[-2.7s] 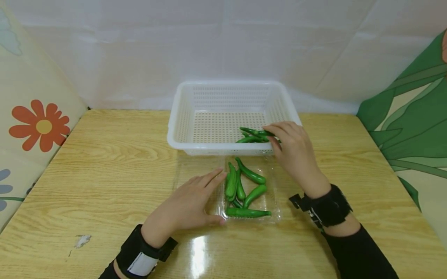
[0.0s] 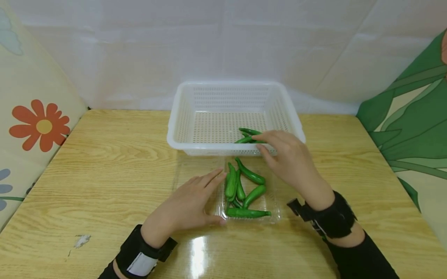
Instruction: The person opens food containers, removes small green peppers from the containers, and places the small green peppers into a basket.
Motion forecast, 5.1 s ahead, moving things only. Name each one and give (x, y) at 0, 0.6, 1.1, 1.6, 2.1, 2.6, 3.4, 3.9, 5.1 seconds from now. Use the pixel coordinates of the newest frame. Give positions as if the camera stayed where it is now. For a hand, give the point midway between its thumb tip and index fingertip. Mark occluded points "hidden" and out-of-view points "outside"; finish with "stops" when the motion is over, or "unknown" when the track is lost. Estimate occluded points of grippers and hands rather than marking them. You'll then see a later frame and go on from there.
right hand: (264, 144) (254, 157) (252, 163) (256, 174) (256, 175) (253, 172) stops

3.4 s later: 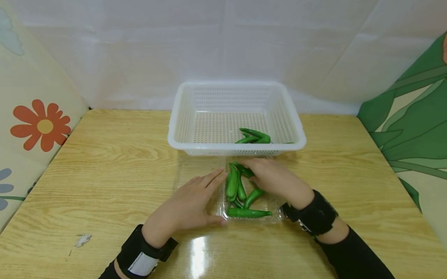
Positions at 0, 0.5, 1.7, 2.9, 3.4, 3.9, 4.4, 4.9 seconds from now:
small green pepper: (247, 171) (246, 171) (247, 172) (247, 165) (247, 155) (254, 143) (256, 140) (260, 137)
right hand: (252, 170) (252, 172) (251, 172) (252, 166) (256, 154) (265, 143) (268, 140) (273, 137)

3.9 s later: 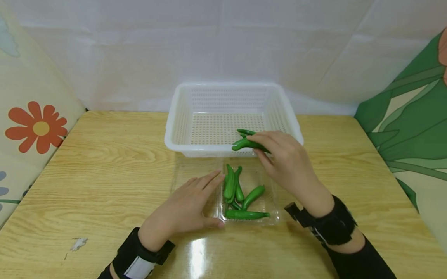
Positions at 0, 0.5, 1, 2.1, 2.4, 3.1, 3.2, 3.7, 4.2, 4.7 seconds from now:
small green pepper: (251, 144) (253, 142) (257, 138) (263, 140) stops
right hand: (261, 145) (265, 141) (270, 138) (276, 138) (276, 138) (268, 142) (267, 143) (263, 149) (253, 165) (251, 176)

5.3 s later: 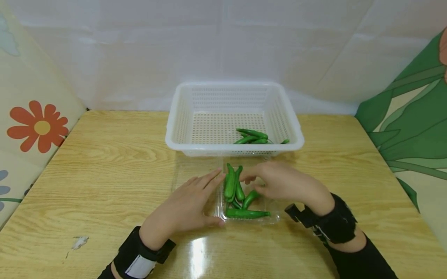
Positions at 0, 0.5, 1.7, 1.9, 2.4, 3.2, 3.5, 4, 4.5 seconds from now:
right hand: (255, 187) (258, 195) (259, 201) (259, 200) (261, 198) (261, 197) (262, 197) (261, 190) (262, 185)

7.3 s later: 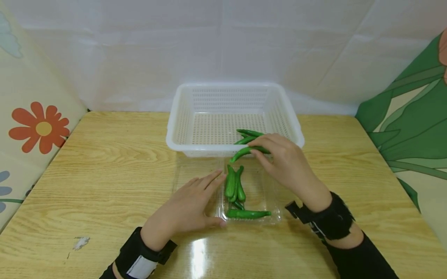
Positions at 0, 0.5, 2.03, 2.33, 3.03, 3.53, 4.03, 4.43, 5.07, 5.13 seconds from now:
curved green pepper: (248, 150) (251, 146) (261, 137) (261, 138) (262, 138) (264, 140) stops
right hand: (260, 150) (263, 146) (274, 137) stops

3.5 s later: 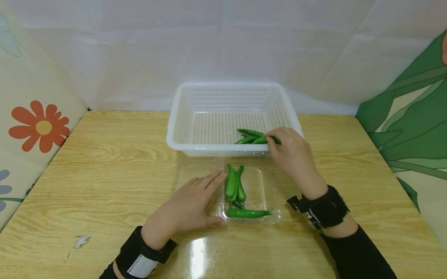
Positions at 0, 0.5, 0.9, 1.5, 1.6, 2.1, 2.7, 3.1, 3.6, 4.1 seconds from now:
right hand: (277, 138) (278, 138) (276, 137) (275, 136) (275, 136) (273, 136) (256, 150) (251, 161) (250, 180) (246, 183)

